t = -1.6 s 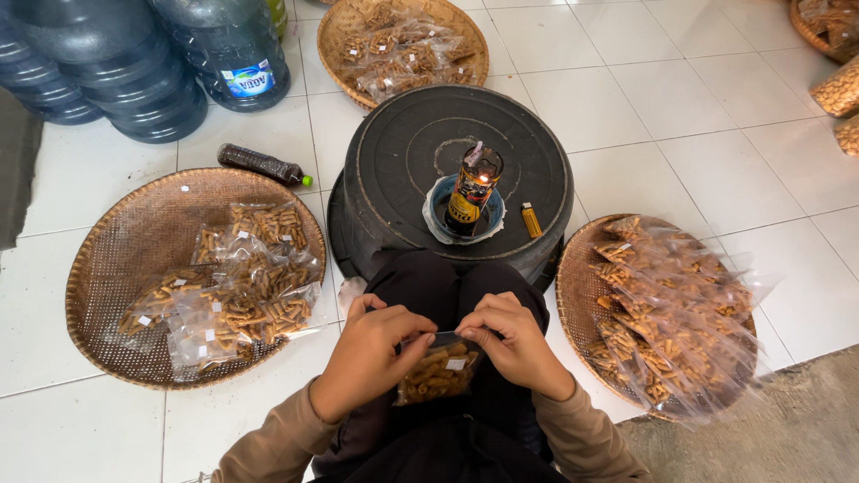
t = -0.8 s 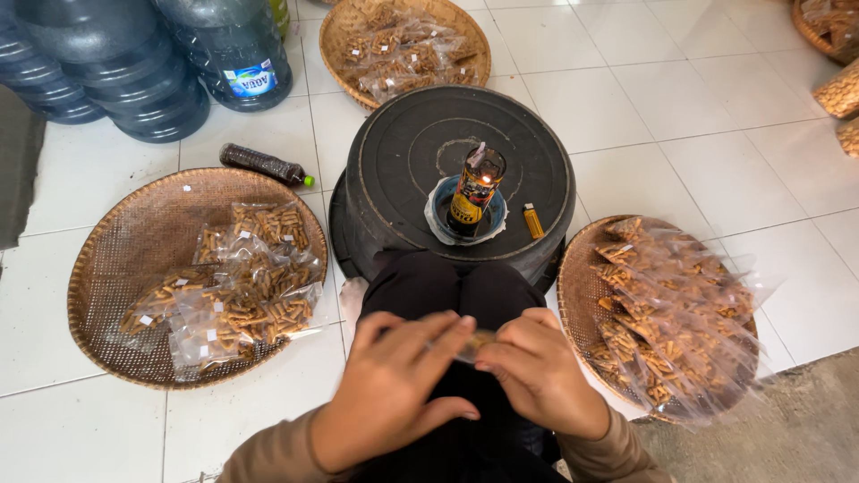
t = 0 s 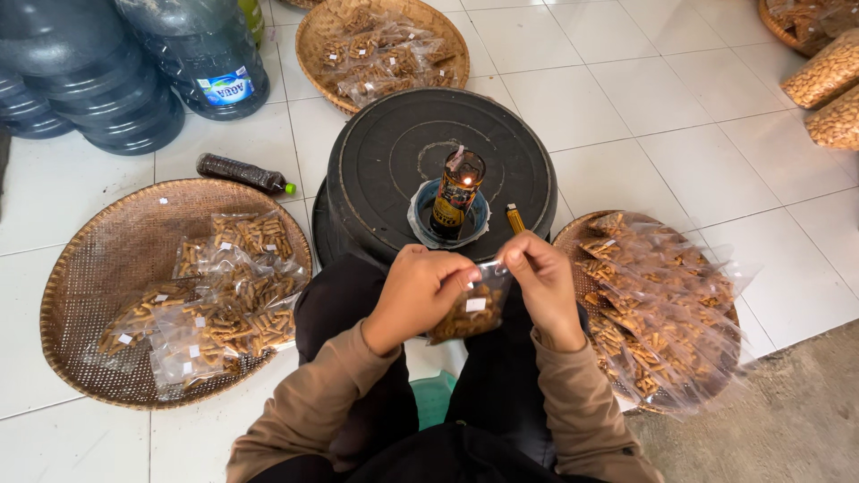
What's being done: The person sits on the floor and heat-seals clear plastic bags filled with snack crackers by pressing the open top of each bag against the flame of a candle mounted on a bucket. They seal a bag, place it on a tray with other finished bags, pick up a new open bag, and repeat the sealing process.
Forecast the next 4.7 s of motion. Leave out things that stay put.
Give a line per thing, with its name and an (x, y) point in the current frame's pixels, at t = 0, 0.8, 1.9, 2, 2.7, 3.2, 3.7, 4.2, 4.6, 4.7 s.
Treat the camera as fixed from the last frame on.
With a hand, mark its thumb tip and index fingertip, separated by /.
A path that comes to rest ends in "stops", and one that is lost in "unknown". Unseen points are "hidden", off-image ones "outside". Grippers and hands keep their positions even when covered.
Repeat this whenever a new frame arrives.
clear plastic bag of crackers: (472, 303) (445, 250) (445, 244) (446, 244) (449, 242) stops
left hand: (476, 274)/(473, 275) (446, 217)/(448, 223) (447, 214)/(446, 222) stops
right hand: (504, 253)/(501, 262) (475, 208)/(470, 213) (479, 205)/(473, 210) (480, 204)/(474, 210) (480, 200)/(475, 207) stops

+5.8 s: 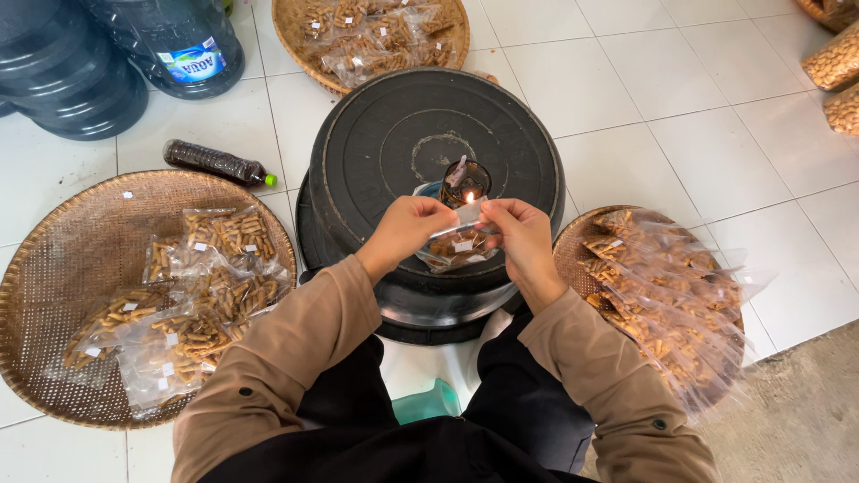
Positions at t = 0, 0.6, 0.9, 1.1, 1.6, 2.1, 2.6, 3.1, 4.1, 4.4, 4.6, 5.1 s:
clear plastic bag of crackers: (456, 244) (507, 328) (507, 327) (512, 333) (496, 293) (478, 258) (467, 244) (461, 242) (466, 236) (468, 234) stops
left hand: (454, 217)/(454, 224) (490, 317)/(484, 315) (492, 340)/(493, 336) (496, 345)/(495, 343) (485, 272)/(483, 271) (467, 227)/(469, 232) (452, 218)/(455, 222) (448, 216)/(450, 221) (453, 210)/(455, 216) stops
right hand: (489, 204)/(485, 208) (549, 309)/(550, 302) (553, 334)/(554, 328) (554, 340)/(556, 332) (532, 260)/(527, 258) (501, 208)/(496, 214) (486, 197)/(482, 204) (481, 196)/(477, 203) (488, 191)/(484, 197) (490, 189)/(487, 195) stops

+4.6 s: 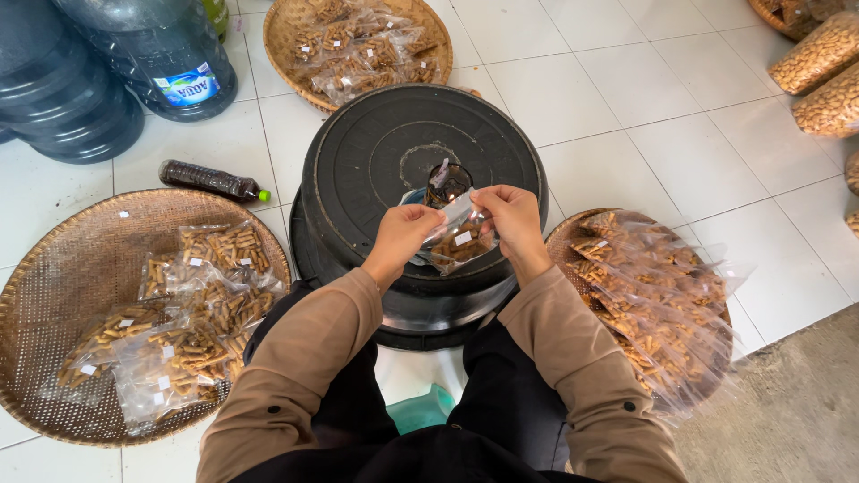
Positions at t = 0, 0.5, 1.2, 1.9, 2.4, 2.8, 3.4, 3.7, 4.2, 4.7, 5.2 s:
clear plastic bag of crackers: (458, 236) (461, 234) (464, 232) (467, 230) (469, 228) (471, 226) (473, 225) (474, 224) (476, 222) stops
right hand: (476, 192)/(473, 198) (481, 189)/(478, 196) (485, 188)/(483, 194) (489, 186)/(487, 192) (490, 185)/(488, 190) (493, 184)/(490, 188) (496, 182)/(494, 186) (498, 182)/(497, 185) (501, 180)/(499, 185) stops

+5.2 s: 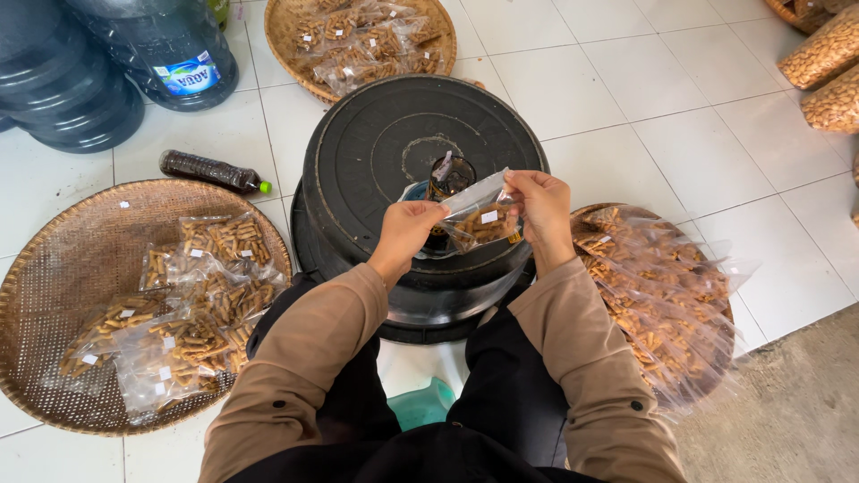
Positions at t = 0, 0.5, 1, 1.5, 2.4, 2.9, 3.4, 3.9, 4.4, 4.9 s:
clear plastic bag of crackers: (482, 215) (485, 213) (488, 212) (492, 212) (497, 212) (500, 212) (500, 212) (497, 212) stops
right hand: (511, 173)/(508, 177) (515, 172)/(513, 175) (520, 172)/(517, 174) (525, 171)/(521, 174) (534, 173)/(531, 175) (539, 174)/(535, 176) (537, 173)/(534, 177) (535, 172)/(532, 176) (533, 172)/(529, 176) (527, 171)/(525, 177)

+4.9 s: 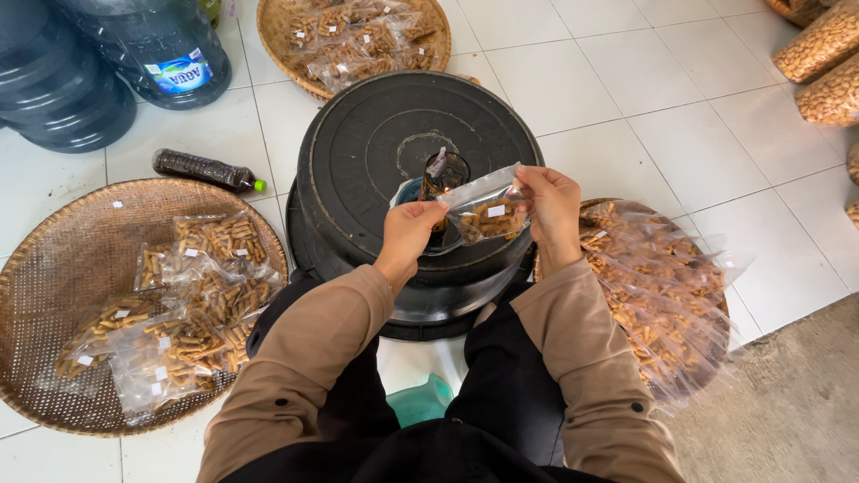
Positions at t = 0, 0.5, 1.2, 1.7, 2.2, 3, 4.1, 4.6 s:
clear plastic bag of crackers: (487, 209) (483, 210) (475, 211) (470, 214) (463, 220) (444, 233) (449, 270) (455, 277)
left hand: (443, 204)/(447, 209) (440, 207)/(443, 210) (431, 210)/(434, 214) (427, 213)/(430, 216) (419, 219)/(422, 223) (398, 228)/(401, 231) (450, 255)/(437, 249) (419, 247)/(412, 252)
right hand: (522, 167)/(520, 172) (516, 168)/(514, 173) (506, 170)/(504, 175) (502, 171)/(499, 177) (492, 178)/(490, 185) (477, 192)/(475, 197) (437, 258)/(446, 239) (447, 267)/(463, 248)

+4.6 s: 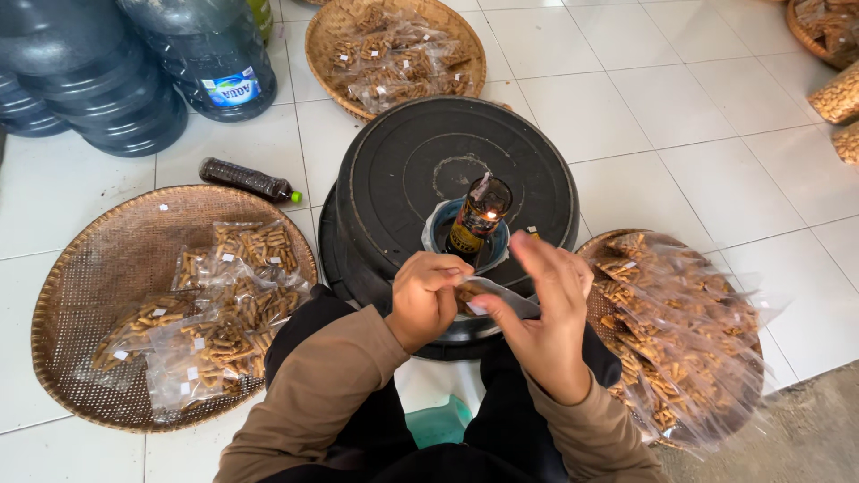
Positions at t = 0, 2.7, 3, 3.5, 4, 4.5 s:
clear plastic bag of crackers: (486, 299) (200, 321) stops
clear plastic bag of crackers: hidden (668, 388) (696, 372) (541, 328) (528, 334) (523, 335)
left hand: (455, 267)/(450, 272) (405, 259)/(397, 242) (536, 416)/(532, 336) (530, 361)/(518, 308) (523, 385)/(519, 335) (513, 372)/(502, 316)
right hand: (484, 289)/(502, 271) (731, 398)/(740, 396) (773, 404)/(779, 409) (599, 358)/(672, 335) (527, 396)/(525, 345) (519, 379)/(524, 330)

